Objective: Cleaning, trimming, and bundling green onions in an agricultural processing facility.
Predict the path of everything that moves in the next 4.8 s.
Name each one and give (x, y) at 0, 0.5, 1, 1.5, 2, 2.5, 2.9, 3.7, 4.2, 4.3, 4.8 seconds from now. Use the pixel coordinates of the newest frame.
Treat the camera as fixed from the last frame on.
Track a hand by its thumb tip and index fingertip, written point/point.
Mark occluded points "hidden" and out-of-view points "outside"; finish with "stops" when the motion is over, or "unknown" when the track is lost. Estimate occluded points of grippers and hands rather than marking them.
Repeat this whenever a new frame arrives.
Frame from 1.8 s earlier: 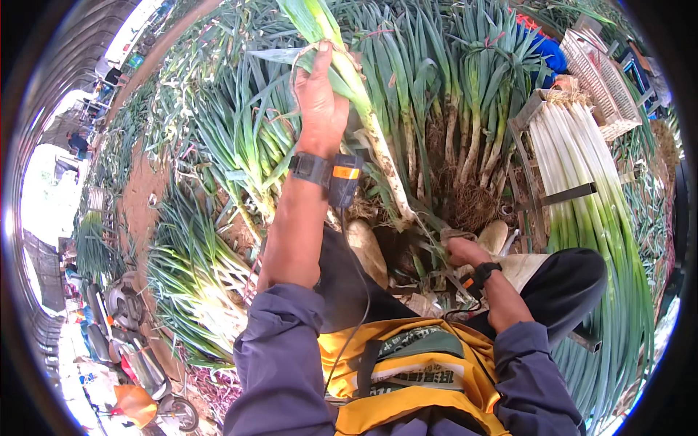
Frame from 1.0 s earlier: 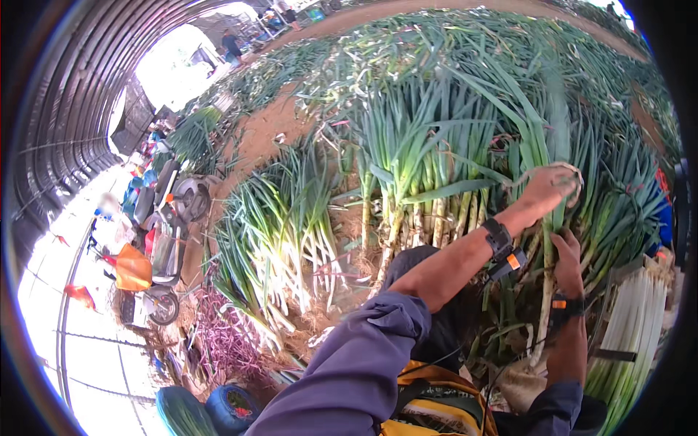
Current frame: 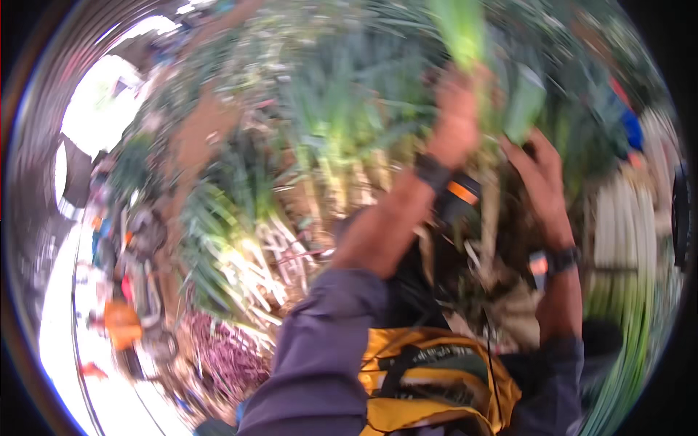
long green onion: (480, 98) (476, 110) (478, 120) (473, 120) (453, 115) (479, 108) (498, 121) (496, 121) (508, 129) (507, 132) (513, 137)
left hand: (488, 86)/(487, 76) (457, 54)/(471, 61) (461, 47)/(476, 50) (459, 45)/(468, 46) (433, 36)/(448, 39) (454, 46)/(473, 49) (488, 72)/(502, 75) (478, 59)/(496, 55) (508, 84)/(511, 79) (509, 86)/(510, 80) (522, 101)/(520, 87)
right hand: (511, 146)/(508, 138) (501, 201)/(509, 179) (497, 205)/(497, 193) (486, 228)/(495, 211) (477, 262)/(475, 257) (513, 160)/(517, 146) (498, 132)/(507, 122) (563, 159)/(564, 150) (510, 150)/(512, 145) (506, 154)/(510, 149) (514, 177)/(512, 163)

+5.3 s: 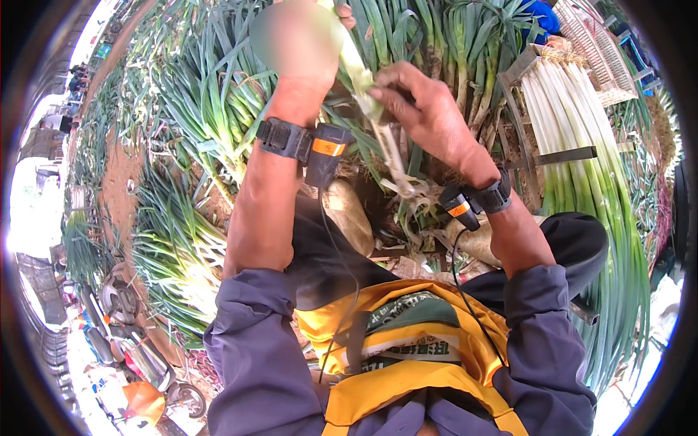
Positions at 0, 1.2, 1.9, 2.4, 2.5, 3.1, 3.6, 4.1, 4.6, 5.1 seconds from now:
long green onion: (351, 57) (316, 63) (307, 55) (306, 57) (305, 59) (308, 40) (320, 39) (320, 59) (299, 66) (288, 69)
peeled outer onion skin: hidden hidden hidden hidden hidden hidden hidden hidden (399, 170) (417, 186)
left hand: outside outside outside outside outside outside outside outside outside (210, 45)/(199, 29)
right hand: (377, 96)/(380, 89) (354, 92)/(349, 90) (405, 93)/(404, 90) (444, 151)/(446, 147) (431, 144)/(433, 138) (363, 103)/(368, 93) (365, 94)/(378, 83) (350, 117)/(358, 111) (398, 165)/(405, 163) (394, 157)/(395, 132)

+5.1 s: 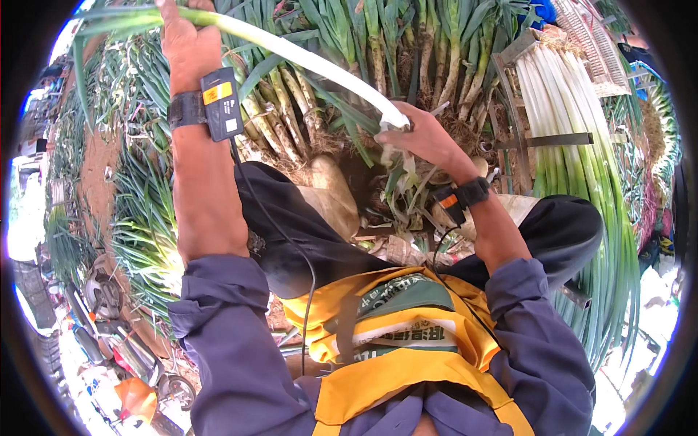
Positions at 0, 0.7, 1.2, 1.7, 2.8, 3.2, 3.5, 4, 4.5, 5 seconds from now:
long green onion: (267, 41) (244, 48) (249, 19) (254, 19) (251, 25) (264, 19) outside (558, 28) hidden (611, 177)
peeled outer onion skin: (404, 163) (471, 192) (405, 184) stops
left hand: (186, 20)/(175, 4) (152, 73)/(183, 49) (151, 14)/(183, 2) (161, 2)/outside (141, 34)/(175, 17) (169, 15)/(194, 8) outside outside/(441, 34) (489, 50)/(486, 59) (487, 92)/(478, 93)
right hand: (380, 133)/(380, 107) (507, 150)/(497, 154) (361, 66)/(359, 51) (364, 72)/(365, 61) (385, 77)/(388, 57) (348, 144)/(349, 115) (420, 16)/outside outside unknown

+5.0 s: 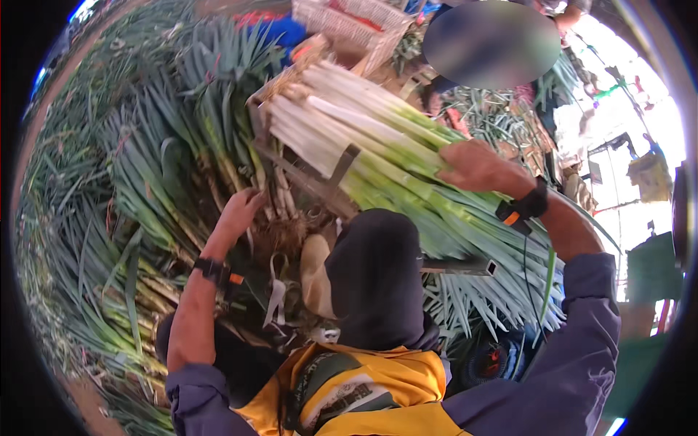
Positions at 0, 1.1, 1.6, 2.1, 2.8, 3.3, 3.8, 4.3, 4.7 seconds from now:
left hand: (262, 195)/(261, 197) (317, 124)/(316, 140) (317, 132)/(316, 143) (314, 135)/(315, 145) (297, 151)/(301, 160) (305, 195)/(312, 199) (293, 198)/(298, 201) (305, 182)/(310, 187) (300, 146)/(300, 147)
right hand: (440, 175)/(450, 164) (397, 200)/(400, 184) (417, 218)/(431, 202) (420, 218)/(431, 204) (420, 174)/(425, 152) (426, 153)/(429, 130) (455, 116)/(447, 106) (433, 184)/(432, 175) (442, 194)/(452, 181)

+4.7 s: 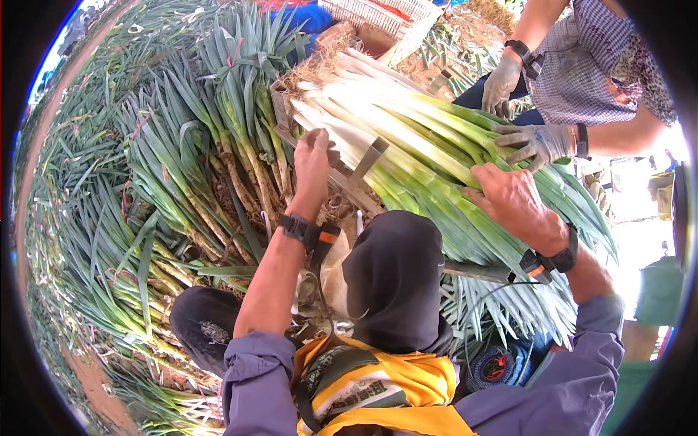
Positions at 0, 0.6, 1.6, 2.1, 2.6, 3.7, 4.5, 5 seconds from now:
left hand: (323, 131)/(323, 132) (316, 122)/(314, 124) (332, 111)/(306, 112) (333, 103)/(319, 101) (358, 105)/(347, 95) (352, 102)/(334, 96) (321, 94)/(323, 89) (333, 101)/(324, 94)
right hand: (470, 192)/(482, 179) (418, 173)/(431, 162) (439, 194)/(448, 184) (455, 134)/(455, 94) (462, 136)/(454, 113) (476, 131)/(470, 102) (482, 182)/(462, 146) (475, 173)/(459, 148)

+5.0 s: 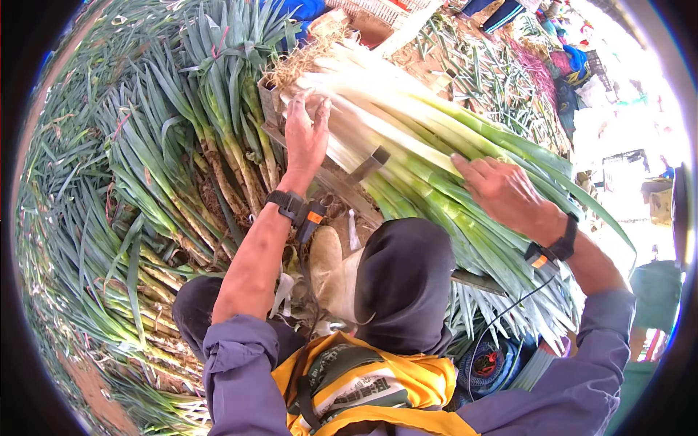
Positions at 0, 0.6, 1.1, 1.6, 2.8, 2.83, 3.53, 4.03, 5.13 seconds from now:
left hand: (327, 101)/(316, 92) (369, 98)/(358, 81) (368, 100)/(349, 66) (364, 94)/(354, 73) (384, 100)/(382, 90) (383, 99)/(381, 89) (388, 96)/(389, 76) (382, 94)/(387, 87) (384, 97)/(389, 86)
right hand: (478, 184)/(463, 157) (475, 159)/(472, 117) (460, 141)/(466, 121) (448, 151)/(449, 132) (474, 151)/(481, 146) (473, 148)/(478, 142) (456, 126)/(449, 119) (533, 164)/(528, 169) (550, 186)/(542, 186)

